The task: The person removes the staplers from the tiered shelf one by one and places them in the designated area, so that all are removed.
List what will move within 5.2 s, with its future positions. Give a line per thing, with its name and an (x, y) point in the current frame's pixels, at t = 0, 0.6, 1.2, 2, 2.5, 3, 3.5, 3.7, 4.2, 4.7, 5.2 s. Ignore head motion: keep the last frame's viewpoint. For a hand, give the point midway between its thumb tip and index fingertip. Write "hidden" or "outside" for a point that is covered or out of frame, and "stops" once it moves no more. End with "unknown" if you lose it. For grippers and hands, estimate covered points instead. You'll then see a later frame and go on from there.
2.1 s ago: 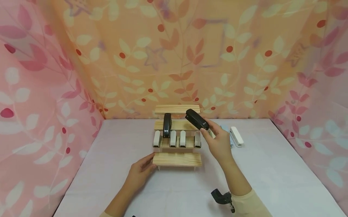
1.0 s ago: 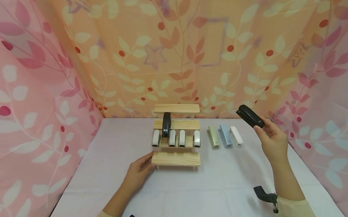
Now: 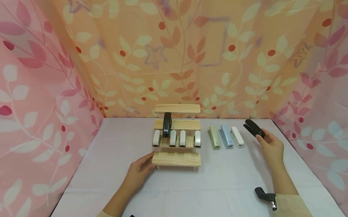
black stapler: (254, 128) (250, 134) (250, 135) stops
right hand: (260, 132) (256, 137) (255, 138) (253, 141) (258, 137) (232, 122) (189, 120) (176, 122) (166, 123) (164, 125) (164, 125)

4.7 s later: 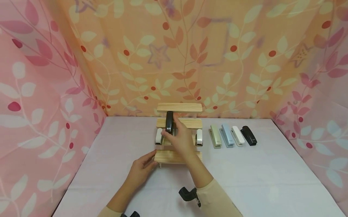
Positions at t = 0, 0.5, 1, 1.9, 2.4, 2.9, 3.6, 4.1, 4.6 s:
black stapler: (170, 123) (169, 122) (170, 122) (180, 115) (207, 112) (232, 115) (258, 115) (266, 122) (264, 131)
right hand: (167, 123) (166, 124) (168, 124) (183, 118) (212, 116) (237, 120) (264, 119) (272, 125) (269, 133)

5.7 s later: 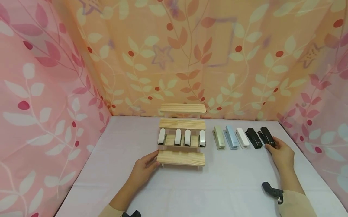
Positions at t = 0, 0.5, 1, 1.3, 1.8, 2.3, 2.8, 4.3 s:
small white stapler: (202, 139) (202, 139) (202, 139) (202, 139) (202, 139) (202, 139) (202, 138) (226, 151)
right hand: (271, 140) (278, 129) (236, 121) (214, 127) (202, 136) (201, 139) (201, 139) (227, 153)

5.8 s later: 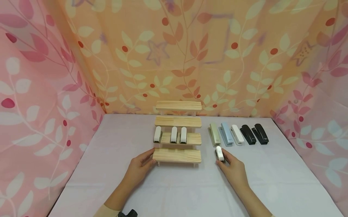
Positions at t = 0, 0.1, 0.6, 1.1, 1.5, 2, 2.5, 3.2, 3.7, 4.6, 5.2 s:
small white stapler: (183, 136) (183, 136) (183, 136) (183, 136) (183, 136) (183, 136) (183, 136) (184, 135) (185, 135) (203, 130) (225, 134)
right hand: (219, 156) (220, 156) (224, 152) (214, 137) (198, 132) (185, 134) (182, 137) (181, 137) (183, 137) (204, 133) (228, 138)

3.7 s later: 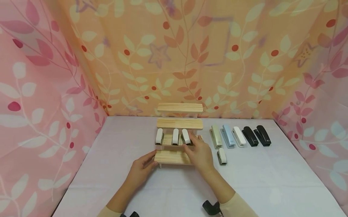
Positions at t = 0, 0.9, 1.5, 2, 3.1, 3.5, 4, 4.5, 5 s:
small white stapler: (186, 137) (204, 131) (227, 136) (235, 140) (238, 148) (237, 149) (236, 152) (236, 154) (236, 155)
right hand: (185, 139) (205, 134) (229, 140) (237, 144) (240, 150) (239, 152) (238, 154) (237, 156) (236, 157)

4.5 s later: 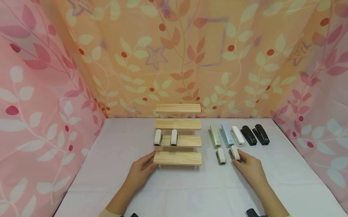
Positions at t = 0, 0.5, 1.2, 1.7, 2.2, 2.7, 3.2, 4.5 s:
right hand: (235, 156) (235, 156) (237, 146) (224, 137) (196, 133) (178, 134) (175, 139) (172, 139)

